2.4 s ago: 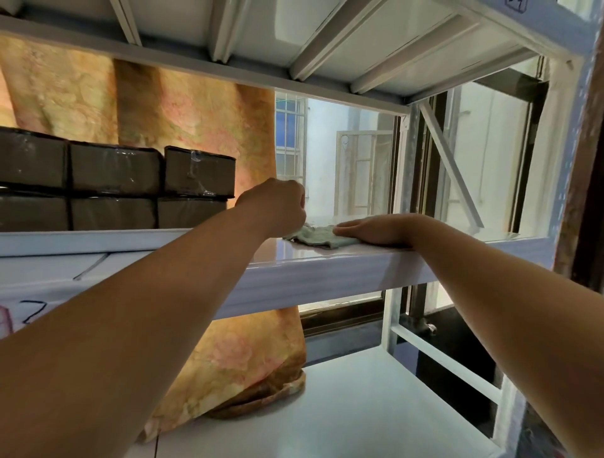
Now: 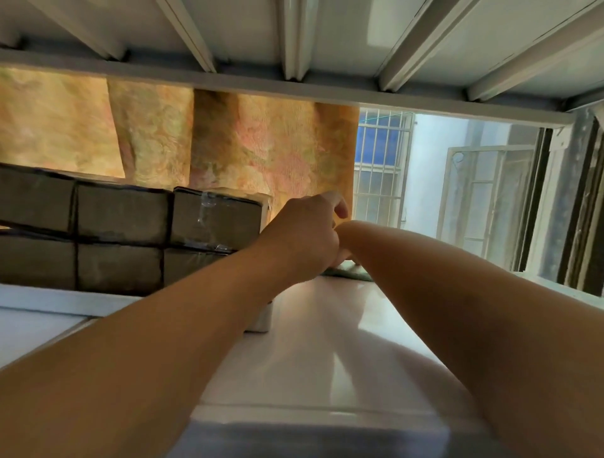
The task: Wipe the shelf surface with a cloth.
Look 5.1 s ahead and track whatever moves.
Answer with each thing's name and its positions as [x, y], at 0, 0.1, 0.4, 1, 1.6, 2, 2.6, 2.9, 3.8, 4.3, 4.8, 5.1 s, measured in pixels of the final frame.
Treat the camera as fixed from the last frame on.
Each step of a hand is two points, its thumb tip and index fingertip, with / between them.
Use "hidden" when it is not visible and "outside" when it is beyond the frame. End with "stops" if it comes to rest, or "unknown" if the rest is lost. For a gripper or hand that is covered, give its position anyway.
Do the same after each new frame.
green cloth: hidden [347, 268] [348, 267] [382, 292] [452, 350] [465, 366] [430, 303] [430, 291] [448, 285] [514, 327] [478, 342] [383, 342]
left hand: [334, 229]/[351, 210] [340, 233]/[350, 215] [327, 237]/[344, 224] [363, 251]/[379, 240] [389, 287]/[398, 286] [401, 300]/[409, 302] [425, 262]/[432, 269] [414, 267]/[412, 267] [400, 257]/[413, 256] [422, 267]/[436, 274] [449, 275]/[464, 279] [416, 287]/[429, 295]

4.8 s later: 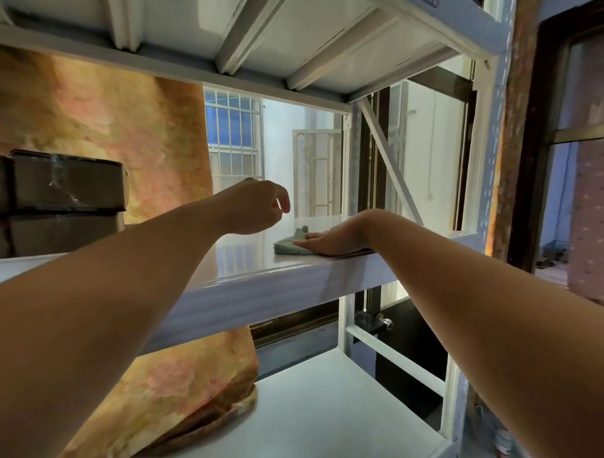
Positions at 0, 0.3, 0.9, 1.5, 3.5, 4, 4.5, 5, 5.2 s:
green cloth: [302, 246] [244, 258] [201, 265] [335, 234] hidden hidden [280, 251] [195, 269] [207, 263]
left hand: [278, 205]/[289, 208] [260, 216]/[270, 222] [254, 212]/[260, 217] [317, 219]/[319, 220] [242, 179]/[248, 178] [305, 201]/[313, 203] [274, 221]/[287, 226] [247, 220]/[256, 224] [251, 219]/[260, 222]
right hand: [291, 241]/[303, 237] [235, 249]/[241, 244] [203, 251]/[218, 240] [332, 229]/[336, 231] unknown

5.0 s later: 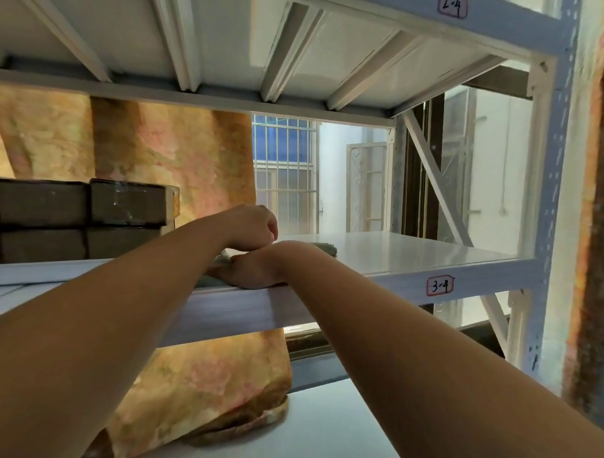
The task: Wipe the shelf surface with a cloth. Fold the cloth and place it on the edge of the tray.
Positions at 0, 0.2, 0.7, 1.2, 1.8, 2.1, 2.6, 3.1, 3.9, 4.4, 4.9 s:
green cloth: [219, 278] [229, 274] [330, 257] [312, 250] [297, 198] [275, 211] [261, 195] [272, 195] [248, 208] [271, 209] [286, 250]
left hand: [268, 235]/[278, 239] [272, 235]/[282, 238] [312, 264]/[305, 268] [260, 233]/[280, 241] [222, 159]/[224, 159] [205, 139]/[212, 143] [218, 123]/[232, 123] [264, 140]/[272, 141] [250, 152]/[248, 157] [241, 168]/[240, 155] [249, 236]/[256, 233]
right hand: [212, 268]/[227, 254] [243, 259]/[244, 255] [355, 237]/[343, 229] [372, 263]/[357, 233] [365, 157]/[358, 180] [334, 180]/[314, 188] [318, 177]/[311, 186] [282, 154]/[279, 154] [277, 207]/[270, 189] [295, 182]/[295, 184] [311, 234]/[306, 236]

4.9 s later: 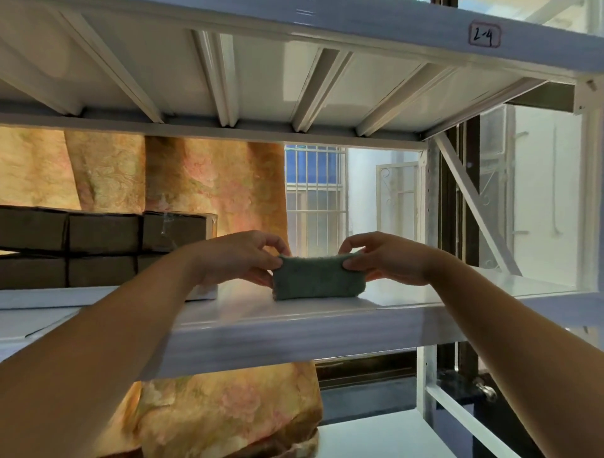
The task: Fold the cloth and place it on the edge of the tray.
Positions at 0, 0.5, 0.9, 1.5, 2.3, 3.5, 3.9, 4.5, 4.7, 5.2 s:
green cloth: [318, 278] [319, 286] [328, 284] [317, 278] [314, 286] [220, 238] [157, 264] [160, 277] stops
left hand: [282, 263]/[289, 261] [288, 280]/[292, 270] [319, 289]/[321, 278] [297, 281]/[309, 272] [301, 280]/[290, 294] [192, 228]/[197, 230] [129, 267]/[129, 259] [131, 267]/[138, 270] [130, 269]/[134, 265] [122, 271]/[133, 266]
right hand: [343, 262]/[338, 264] [327, 271]/[326, 266] [332, 269]/[321, 267] [340, 272]/[326, 267] [334, 269]/[335, 287] [250, 239]/[255, 233] [194, 266]/[191, 252] [187, 272]/[193, 274] [191, 271]/[195, 267] [195, 275]/[207, 278]

